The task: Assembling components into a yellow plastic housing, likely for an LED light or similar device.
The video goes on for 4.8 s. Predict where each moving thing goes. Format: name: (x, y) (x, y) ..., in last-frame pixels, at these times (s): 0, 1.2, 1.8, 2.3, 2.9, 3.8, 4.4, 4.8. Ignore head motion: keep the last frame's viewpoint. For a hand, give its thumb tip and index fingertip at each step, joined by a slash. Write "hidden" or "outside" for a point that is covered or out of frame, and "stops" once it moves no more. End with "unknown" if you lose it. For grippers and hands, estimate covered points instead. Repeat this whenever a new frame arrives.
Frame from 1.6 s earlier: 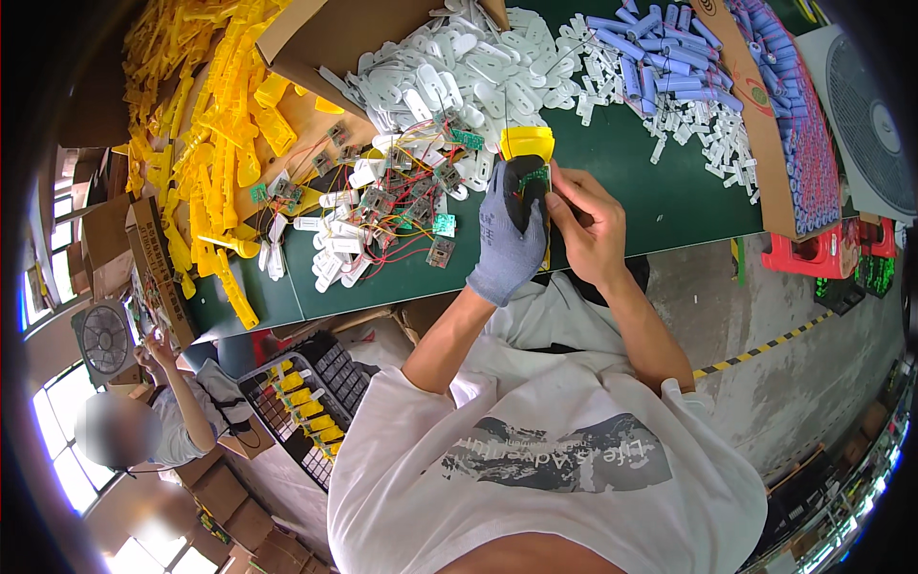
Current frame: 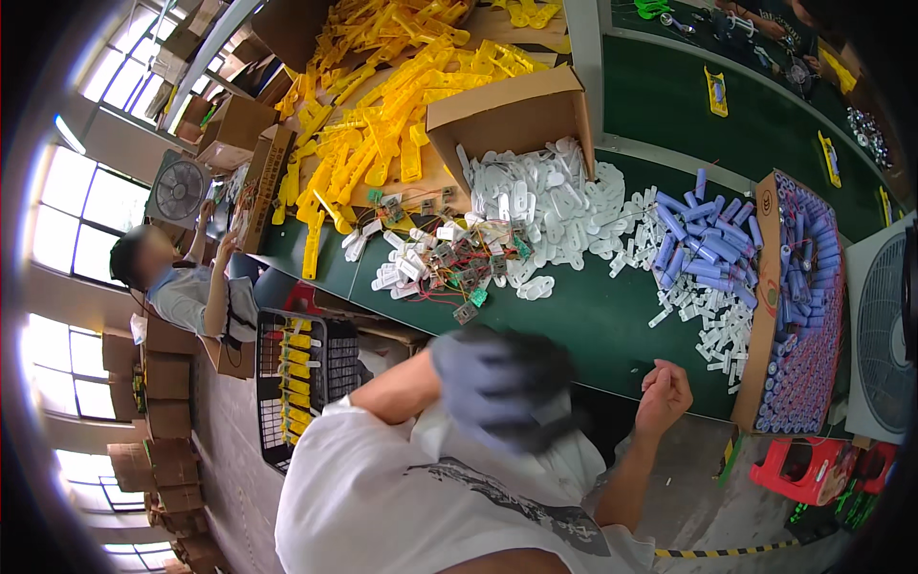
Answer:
yellow plastic housing: hidden (400, 220) (617, 288) (615, 305) (615, 315) (586, 293) (565, 262) (563, 268)
green circuit board with wires: hidden (658, 254) (624, 292) (629, 296) (633, 306) (594, 273) (569, 259) (561, 254)
left hand: (529, 363)/(553, 369) (438, 268)/(426, 233) (600, 297)/(622, 269) (599, 309)/(621, 281) (599, 320)/(620, 293) (581, 269)/(598, 271) (552, 264)/(561, 241) (546, 261)/(559, 247)
right hand: (661, 366)/(654, 361) (654, 250)/(664, 231) (620, 297)/(633, 285) (625, 301)/(636, 292) (627, 309)/(638, 305) (564, 371)/(567, 356) (560, 366)/(578, 349) (581, 330)/(602, 324)

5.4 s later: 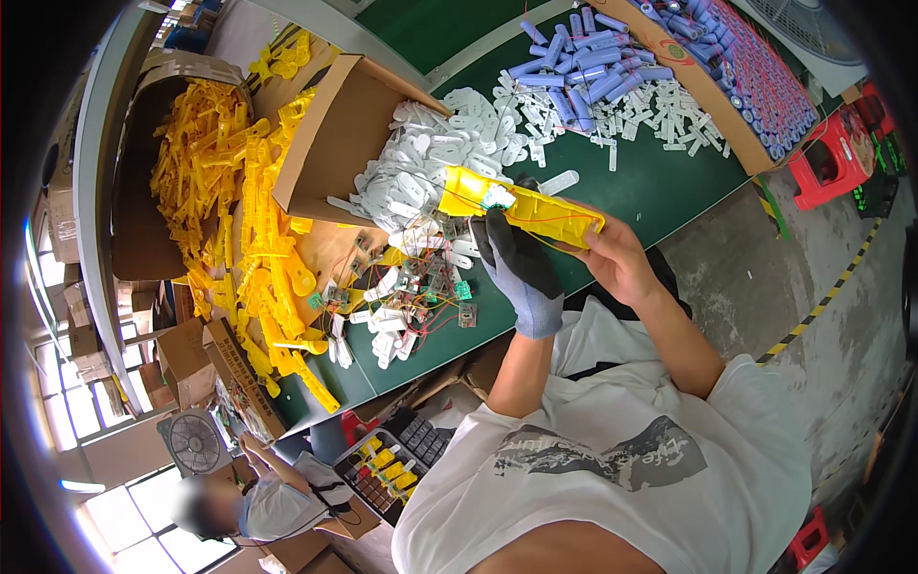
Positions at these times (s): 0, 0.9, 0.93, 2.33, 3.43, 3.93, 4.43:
yellow plastic housing: (519, 208) (544, 199) (548, 199) (568, 197) (559, 204) (605, 213) (606, 219)
green circuit board with wires: (498, 197) (538, 184) (543, 184) (565, 186) (547, 192) hidden hidden
left hand: (487, 215)/(500, 188) (526, 191)/(534, 184) (534, 192)/(537, 185) (555, 201)/(540, 179) (541, 208)/(533, 189) (598, 228)/(598, 191) (584, 236)/(585, 212)
right hand: (587, 231)/(560, 199) (589, 200)/(583, 195) (588, 177)/(586, 183) (576, 180)/(577, 177) (587, 235)/(587, 190) (630, 233)/(620, 184) (634, 234)/(620, 189)

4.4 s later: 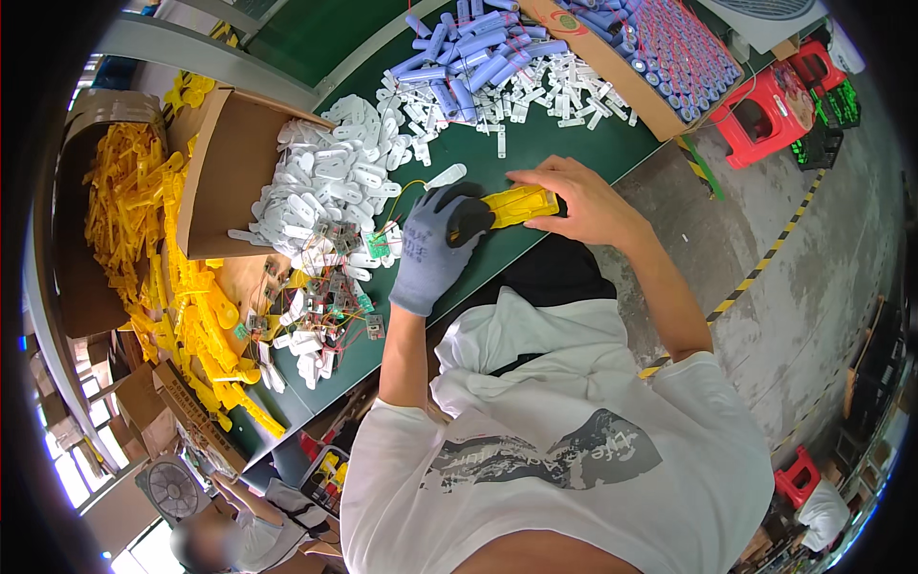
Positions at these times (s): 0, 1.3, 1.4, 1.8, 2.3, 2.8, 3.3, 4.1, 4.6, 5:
yellow plastic housing: (502, 210) (500, 215) (497, 217) (499, 216) (497, 216) (493, 223) (495, 211) (498, 218) (491, 225) (491, 230)
small white plastic clip: hidden (553, 162) (547, 163) (554, 199) (549, 198) (542, 208) (540, 194) hidden hidden hidden
purple cylindrical battery: hidden hidden hidden hidden hidden hidden (513, 78) (511, 196) (509, 214) (505, 223)
left hand: (481, 231)/(478, 206) (485, 235)/(481, 224) (482, 236)/(478, 226) (482, 236)/(478, 226) (486, 232)/(477, 223) (478, 240)/(471, 230) (482, 227)/(470, 214) (482, 234)/(477, 221) (476, 241)/(473, 225) (477, 244)/(473, 230)
right hand: (536, 220)/(515, 176) (555, 155)/(555, 148) (550, 155)/(552, 148) (557, 189)/(564, 182) (554, 197)/(555, 189) (546, 204)/(539, 175) (513, 81)/(501, 64) (511, 205)/(513, 185) (518, 224)/(515, 205) (514, 232)/(509, 216)

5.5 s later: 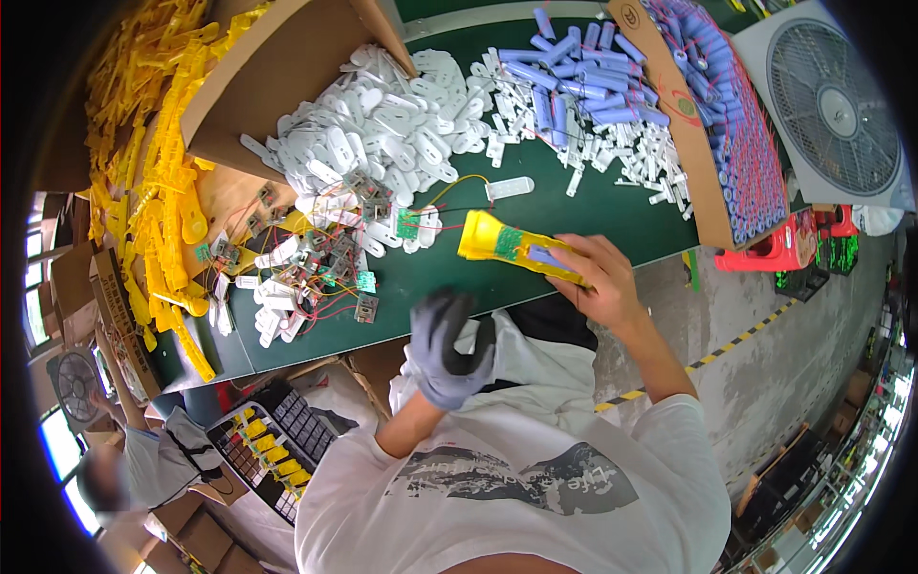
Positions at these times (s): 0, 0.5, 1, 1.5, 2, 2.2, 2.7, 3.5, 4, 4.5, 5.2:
yellow plastic housing: (524, 248) (420, 228) (441, 230) (449, 234) (450, 234) (451, 233) (447, 235) (458, 209) outside outside outside
green circuit board with wires: (508, 243) (417, 210) (441, 207) (450, 207) (454, 207) (454, 207) (450, 213) (460, 199) hidden hidden hidden
purple cylindrical battery: (548, 257) (426, 250) hidden hidden hidden hidden hidden hidden hidden hidden hidden
small white plastic clip: hidden hidden (487, 122) (489, 203) (496, 198) (481, 202) (464, 210) hidden hidden hidden hidden
left hand: (480, 326)/(461, 291) (451, 246)/(397, 192) (451, 222)/(439, 198) (459, 219)/(446, 192) (459, 218)/(449, 190) (461, 221)/(448, 194) (456, 226)/(446, 199) (462, 218)/(459, 182) outside outside (202, 226)/(188, 232)
right hand: (551, 278)/(549, 254) (496, 243)/(489, 217) (498, 124)/(505, 118) (490, 209)/(486, 207) (477, 212)/(485, 216) (473, 215)/(475, 195) (467, 228)/(461, 188) (492, 225)/(483, 174) (523, 257)/(526, 244) (540, 241)/(535, 239) (606, 196)/(589, 197)

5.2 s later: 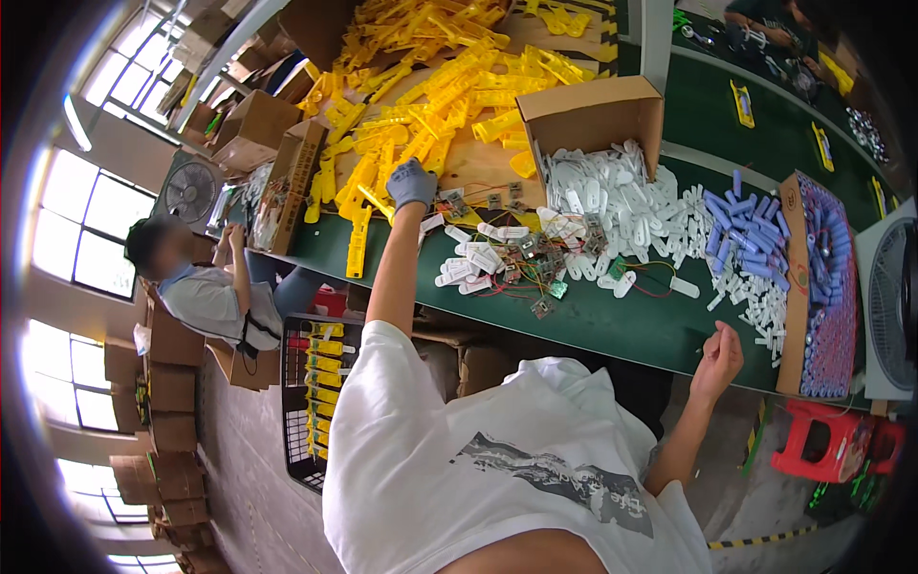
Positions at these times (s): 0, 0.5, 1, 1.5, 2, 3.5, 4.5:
yellow plastic housing: hidden (373, 157) (510, 411) (519, 359) (531, 223) (609, 249) (651, 293)
green circuit board with wires: hidden hidden (588, 228) (627, 179) (650, 169) (723, 230) (661, 274)
left hand: (432, 173)/(415, 169) (382, 150)/(383, 145) (486, 327)/(537, 365) (520, 358)/(521, 327) (513, 192)/(531, 183) (588, 218)/(598, 222) (635, 251)/(660, 272)
right hand: (727, 328)/(716, 324) (614, 247)/(618, 234) (596, 239)/(585, 218) (637, 185)/(630, 176) (669, 176)/(670, 162) (728, 237)/(728, 221) (670, 278)/(673, 275)

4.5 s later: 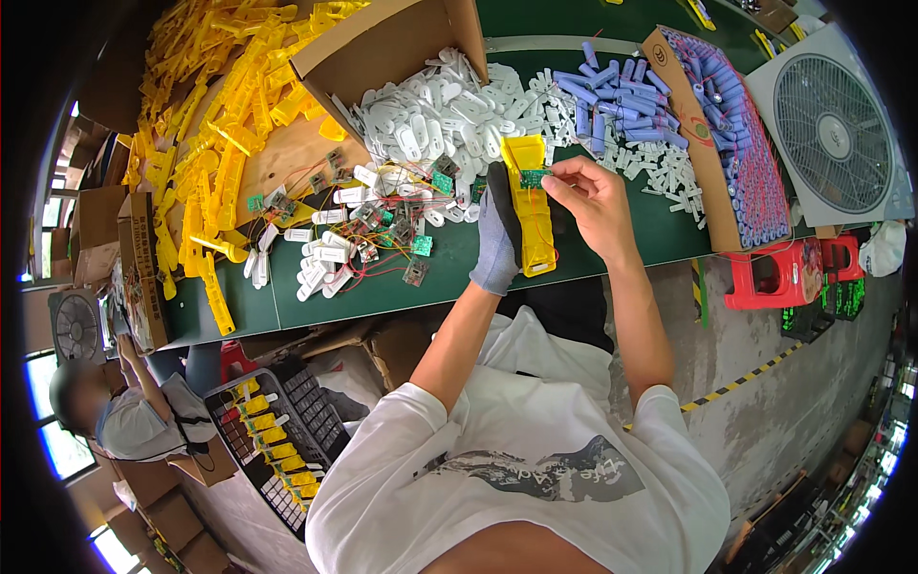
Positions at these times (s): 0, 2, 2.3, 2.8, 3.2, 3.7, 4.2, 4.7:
yellow plastic housing: (531, 204) (542, 205) (528, 223) (533, 224) (556, 221) (566, 246) (565, 231) (566, 230)
green circuit board with wires: (534, 179) (540, 185) (526, 200) (524, 193) hidden hidden hidden hidden
small white plastic clip: hidden hidden hidden hidden hidden hidden (604, 190) (604, 236)
left hand: (494, 166)/(532, 176) (546, 196)/(553, 187) (513, 201)/(530, 195) (513, 194)/(532, 197) (558, 262)/(564, 218) (548, 257)/(559, 240) (545, 244)/(555, 228) (549, 244)/(554, 226)
right hand: (547, 180)/(549, 175) (596, 225)/(584, 231) (575, 283)/(550, 252) (557, 279)/(538, 252) (594, 254)/(587, 230) (601, 248)/(587, 235) (612, 190)/(615, 184) (609, 245)/(615, 238)

